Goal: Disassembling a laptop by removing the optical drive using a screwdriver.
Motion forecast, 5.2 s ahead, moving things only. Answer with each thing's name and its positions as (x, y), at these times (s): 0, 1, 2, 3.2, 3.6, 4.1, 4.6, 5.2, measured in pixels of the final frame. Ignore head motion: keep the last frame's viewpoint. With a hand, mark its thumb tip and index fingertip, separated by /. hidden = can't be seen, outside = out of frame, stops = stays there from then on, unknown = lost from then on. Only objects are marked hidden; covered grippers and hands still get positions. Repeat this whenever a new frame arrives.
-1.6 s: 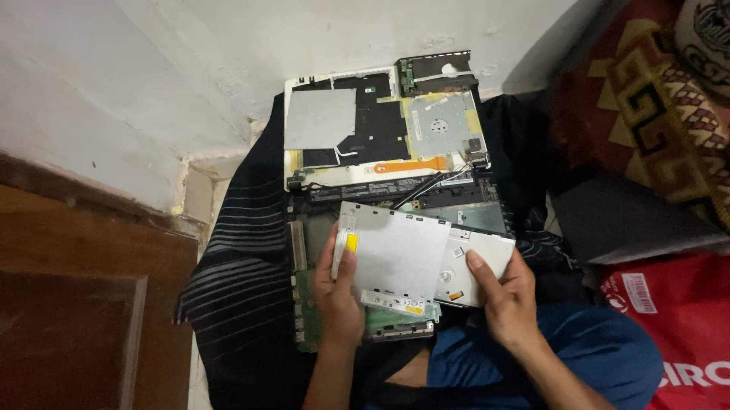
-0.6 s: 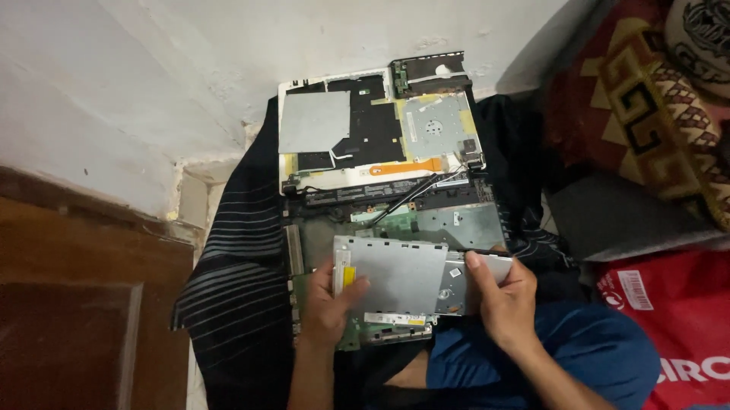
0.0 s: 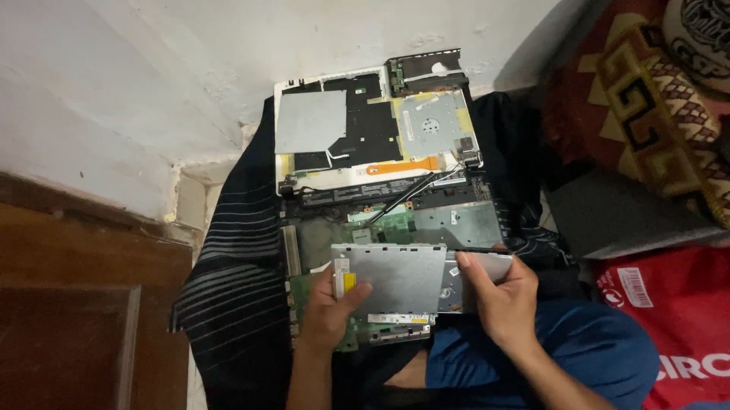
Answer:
silver optical drive with yellow label: (408, 281) (410, 280) (408, 278) (373, 267) (374, 268) (377, 269) (386, 268) (390, 269)
perforated metal drive cover plate: (468, 284) (469, 283) (467, 280) (437, 255) (439, 260) (440, 268) (508, 249) (490, 250)
left hand: (369, 285)/(363, 281) (374, 283)/(375, 266) (372, 281)/(368, 268) (323, 267)/(326, 248) (322, 269)/(325, 247) (327, 271)/(331, 255) (331, 269)/(334, 253) (349, 269)/(353, 249)
right hand: (465, 259)/(470, 264) (454, 258)/(481, 273) (455, 255)/(471, 257) (418, 286)/(455, 216) (420, 287)/(458, 221) (419, 300)/(451, 233) (525, 282)/(505, 213) (508, 277)/(480, 216)

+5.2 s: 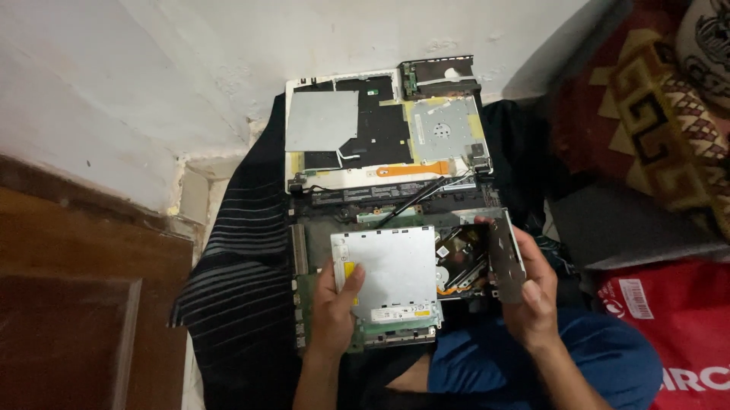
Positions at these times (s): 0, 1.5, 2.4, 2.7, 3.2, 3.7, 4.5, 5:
silver optical drive with yellow label: (401, 271) (407, 274) (379, 267) (382, 269) (385, 268) (394, 247) (377, 251) (375, 246)
perforated metal drive cover plate: (506, 256) (491, 261) (463, 255) (448, 262) (460, 259) (474, 258) (446, 272) (447, 271)
left hand: (361, 270)/(364, 249) (368, 267)/(368, 248) (317, 261)/(321, 246) (316, 264)/(319, 245) (315, 265)/(319, 245) (367, 309)/(360, 274) (400, 281)/(386, 266) (401, 292)/(384, 261)
right hand: (527, 284)/(495, 222) (509, 280)/(477, 231) (451, 283)/(481, 219) (427, 286)/(467, 226) (465, 260)/(493, 220) (480, 258)/(479, 243) (431, 324)/(483, 230) (433, 320)/(477, 239)

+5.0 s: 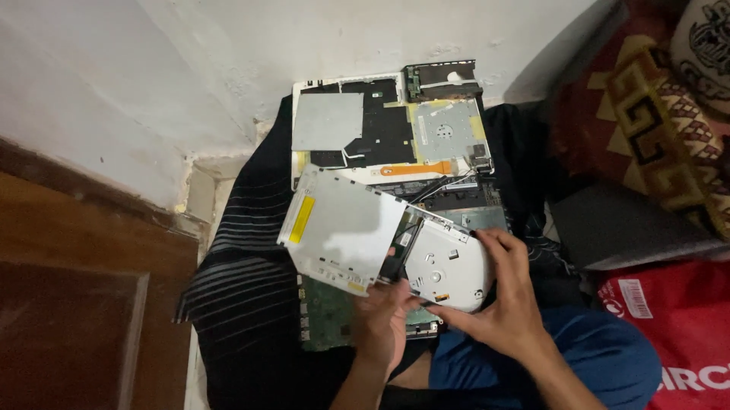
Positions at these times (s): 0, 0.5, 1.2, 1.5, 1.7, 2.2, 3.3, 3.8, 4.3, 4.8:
silver optical drive with yellow label: (379, 240) (372, 236) (365, 233) (367, 236) (368, 235) (366, 234) (371, 236) (374, 240) (372, 243) (379, 249)
perforated metal drive cover plate: (448, 264) (440, 256) (430, 248) (431, 250) (433, 250) (435, 251) (440, 253) (447, 255) (447, 261) (444, 286)
left hand: (403, 286)/(388, 256) (406, 281)/(390, 251) (398, 274)/(384, 249) (402, 277)/(396, 261) (401, 276)/(388, 248) (405, 281)/(390, 262) (417, 285)/(406, 281) (425, 287)/(418, 281) (421, 291)/(421, 290) (416, 305)/(417, 310)
right hand: (435, 312)/(478, 233) (453, 287)/(482, 223) (460, 293)/(485, 218) (465, 289)/(483, 219) (462, 295)/(485, 222) (455, 298)/(484, 223) (450, 284)/(482, 226) (449, 280)/(490, 230) (449, 282)/(485, 236) (475, 272)/(472, 262)

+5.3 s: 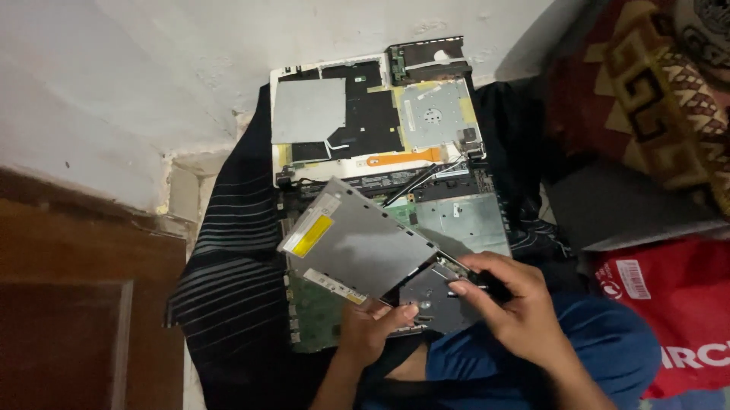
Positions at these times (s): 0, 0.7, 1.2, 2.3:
silver optical drive with yellow label: (381, 257) (394, 262) (395, 263) (402, 258)
perforated metal drive cover plate: (440, 300) (449, 313) stops
left hand: (413, 308)/(408, 316) (420, 303)/(399, 271) stops
right hand: (454, 286)/(459, 266) (450, 285)/(453, 275) (444, 284)/(440, 276) (452, 279)/(444, 266)

